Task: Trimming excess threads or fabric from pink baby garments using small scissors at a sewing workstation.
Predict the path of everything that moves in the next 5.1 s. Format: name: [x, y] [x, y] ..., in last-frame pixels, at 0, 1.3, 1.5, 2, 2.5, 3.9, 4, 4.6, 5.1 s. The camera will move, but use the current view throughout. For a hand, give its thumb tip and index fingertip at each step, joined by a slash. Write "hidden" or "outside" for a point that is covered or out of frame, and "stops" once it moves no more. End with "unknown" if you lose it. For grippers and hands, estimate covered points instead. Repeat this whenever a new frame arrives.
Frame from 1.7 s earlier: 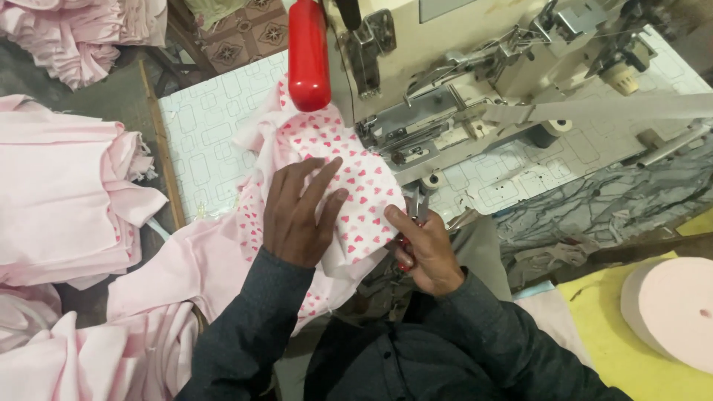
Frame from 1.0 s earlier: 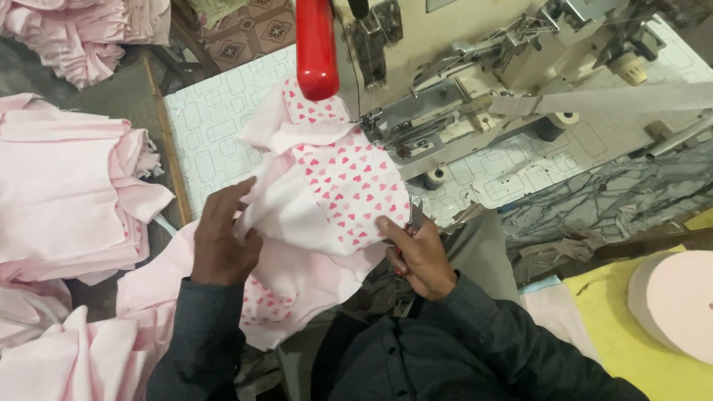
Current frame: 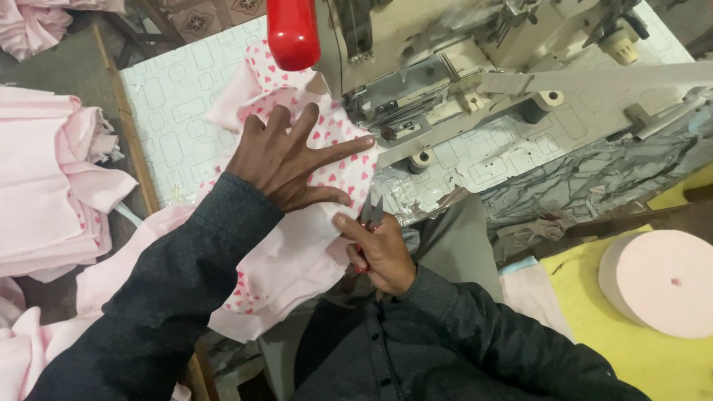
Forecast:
small red-handled thread snips: [369, 223] [408, 190] [412, 197] [411, 194] [398, 187] [386, 137] [385, 164] [253, 215] [278, 278]
pink baby garment with heart-print panels: [303, 212] [310, 211] [305, 204] [303, 202] [303, 190] [289, 188] [291, 187] [287, 184] [274, 201]
pink baby garment with heart-print panels: [134, 256] [134, 256] [134, 256] [134, 256] [134, 256] [134, 256] [134, 256] [59, 314] [94, 299]
left hand: [347, 204]/[364, 139] [243, 305]/[259, 295] [237, 302]/[276, 291] [218, 266]/[249, 263] [246, 267]/[285, 256] [211, 120]/[196, 52] [251, 117]/[242, 68] [160, 331]/[136, 354] [231, 265]/[214, 240]
right hand: [337, 217]/[345, 228] [371, 207]/[374, 189] [373, 208]/[373, 199] [374, 197]/[380, 193] [364, 174]/[380, 178] [361, 138]/[389, 136] [354, 164]/[369, 159] [277, 212]/[244, 192] [263, 291]/[246, 265]

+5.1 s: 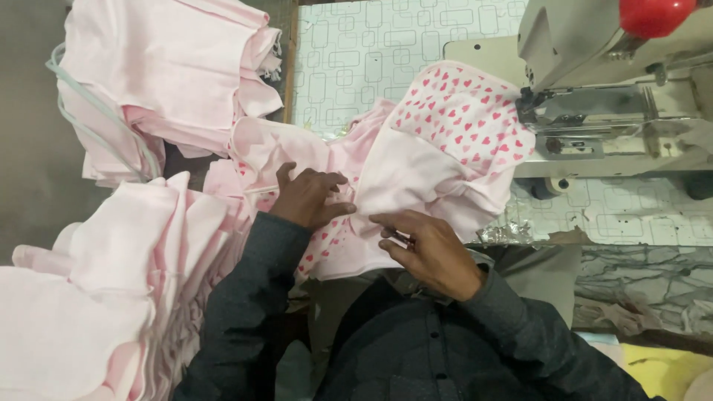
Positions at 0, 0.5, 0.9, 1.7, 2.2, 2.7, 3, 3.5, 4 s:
small red-handled thread snips: [399, 236] [389, 217] [351, 59] [378, 264] [375, 264] [361, 250] [340, 229] [308, 196] [278, 166]
pink baby garment with heart-print panels: [429, 167] [432, 168] [413, 158] [423, 166] [419, 161] stops
pink baby garment with heart-print panels: [284, 184] [287, 184] [289, 193] [284, 196] [284, 198] [278, 208] [280, 203] [281, 207] [274, 228]
left hand: [345, 209]/[340, 181] [342, 188]/[346, 172] [343, 207]/[355, 217] [352, 251]/[346, 224] [350, 252]/[341, 228] [325, 262]/[323, 251] [327, 261]/[327, 250] [337, 270]/[335, 260] [324, 280]/[304, 290]
right hand: [382, 242]/[375, 213] [382, 219]/[375, 207] [356, 77]/[355, 63] [366, 247]/[356, 250] [358, 243]/[353, 247] [351, 253]/[348, 241] [347, 267]/[343, 249] [346, 271]/[345, 260] [292, 171]/[272, 156]

